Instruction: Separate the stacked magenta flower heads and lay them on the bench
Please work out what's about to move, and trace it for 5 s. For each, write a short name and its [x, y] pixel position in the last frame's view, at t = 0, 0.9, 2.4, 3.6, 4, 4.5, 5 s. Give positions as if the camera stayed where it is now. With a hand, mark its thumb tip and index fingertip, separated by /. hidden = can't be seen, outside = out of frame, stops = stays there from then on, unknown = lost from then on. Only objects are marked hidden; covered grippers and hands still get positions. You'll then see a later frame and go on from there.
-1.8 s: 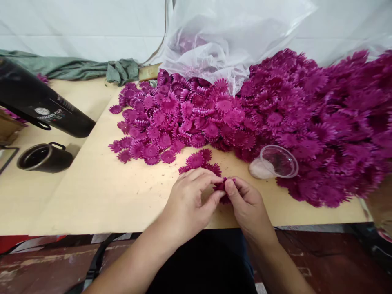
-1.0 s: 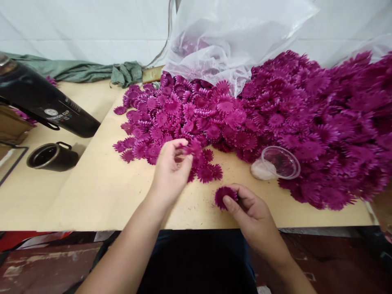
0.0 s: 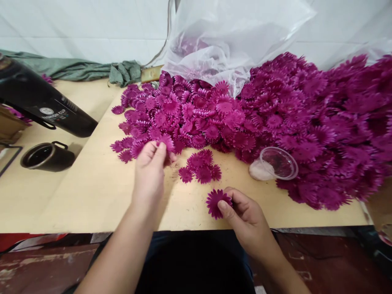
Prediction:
magenta flower head: [218, 203] [212, 194] [217, 195] [236, 171] stops
magenta flower head: hidden hidden hidden hidden [145, 142] [200, 171] [207, 175]
left hand: [171, 145]/[172, 151] [208, 171]/[207, 177] [200, 170]/[203, 177] [213, 177]/[211, 189] [152, 134]/[154, 147] [201, 172]/[197, 173] [215, 175]/[199, 185]
right hand: [218, 198]/[221, 211] [215, 192]/[213, 203] [217, 198]/[222, 210] [214, 199]/[227, 218] [220, 229]/[228, 253] [219, 181]/[213, 170] [210, 187]/[211, 173]

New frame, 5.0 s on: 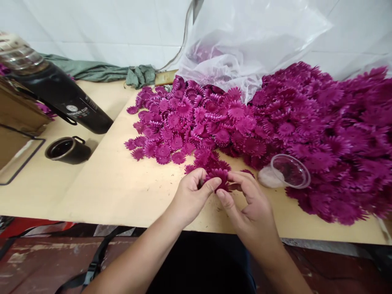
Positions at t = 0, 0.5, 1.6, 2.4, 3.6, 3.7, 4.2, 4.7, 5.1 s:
magenta flower head: [217, 178] [217, 195] [234, 204] [231, 200] hidden hidden hidden hidden hidden
magenta flower head: hidden hidden hidden hidden [208, 180] [214, 179] [217, 184] [217, 185] [224, 181]
left hand: [226, 178]/[209, 187] [227, 176]/[210, 192] [205, 161]/[204, 152] [213, 168]/[210, 173] [218, 183]/[213, 184] [220, 181]/[212, 188] [228, 178]/[210, 192] [223, 179]/[204, 191] [212, 170]/[202, 190]
right hand: [221, 189]/[222, 176] [223, 192]/[225, 195] [237, 202]/[237, 193] [225, 199]/[231, 198] [223, 188]/[222, 176] [224, 186]/[224, 174] [218, 189]/[216, 181] [226, 176]/[225, 177] [218, 183]/[221, 184]

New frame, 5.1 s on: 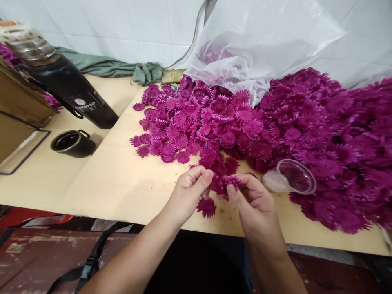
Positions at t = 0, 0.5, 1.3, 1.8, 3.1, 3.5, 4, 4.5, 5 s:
magenta flower head: hidden hidden [223, 182] [223, 182] [222, 193] hidden hidden hidden hidden
magenta flower head: hidden hidden hidden hidden hidden [186, 161] [220, 185] stops
left hand: [220, 171]/[207, 191] [200, 165]/[198, 151] [232, 183]/[215, 192] [232, 181]/[218, 197] [211, 169]/[206, 174] [196, 164]/[190, 164] [223, 189]/[215, 194] [227, 183]/[215, 191] [220, 178]/[214, 186]
right hand: [225, 185]/[227, 185] [238, 190]/[233, 183] [224, 191]/[229, 174] [224, 189]/[225, 189] [230, 200]/[225, 203] [232, 186]/[229, 173] [219, 190]/[222, 178] [220, 192]/[220, 183] [226, 190]/[222, 193]

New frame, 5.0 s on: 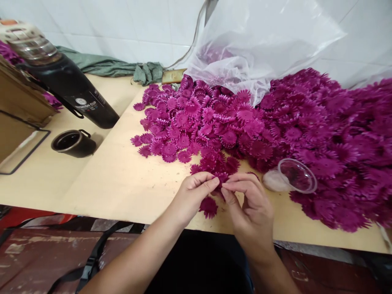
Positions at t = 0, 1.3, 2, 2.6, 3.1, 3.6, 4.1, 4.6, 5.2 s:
magenta flower head: [221, 181] [241, 185] hidden hidden hidden hidden hidden hidden hidden
magenta flower head: hidden [201, 161] [232, 186] [232, 185] [223, 189] [224, 192] [230, 191] [240, 194] [242, 212]
left hand: [223, 177]/[216, 185] [206, 164]/[203, 155] [230, 182]/[223, 189] [238, 187]/[226, 185] [234, 182]/[217, 187] [232, 177]/[217, 195] [225, 176]/[205, 189] [212, 170]/[210, 161] [198, 158]/[193, 163]
right hand: [229, 189]/[225, 192] [242, 188]/[242, 182] [241, 185]/[240, 177] [232, 192]/[234, 183] [239, 192]/[242, 178] [225, 192]/[227, 188] [237, 192]/[236, 192] [241, 189]/[246, 183] [241, 193]/[249, 198]

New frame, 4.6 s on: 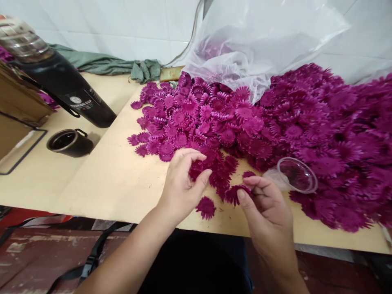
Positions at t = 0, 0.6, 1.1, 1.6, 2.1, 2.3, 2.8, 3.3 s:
magenta flower head: [237, 194] [238, 213] hidden hidden hidden hidden hidden hidden
small heap of magenta flower heads: [217, 171] [217, 171] [219, 178] [206, 188] [209, 176] [213, 172] [198, 168] [197, 167]
left hand: [208, 170]/[207, 160] [194, 157]/[188, 162] [208, 188]/[217, 180] [203, 185]/[212, 182] [207, 178]/[210, 166] [216, 184]/[218, 186] [186, 169]/[185, 152] [192, 170]/[191, 152]
right hand: [238, 189]/[243, 183] [238, 193]/[246, 198] [209, 194]/[232, 161] [192, 212]/[208, 163] [208, 184]/[207, 170] [213, 181]/[209, 157] [208, 176]/[201, 160] [200, 172]/[194, 162]

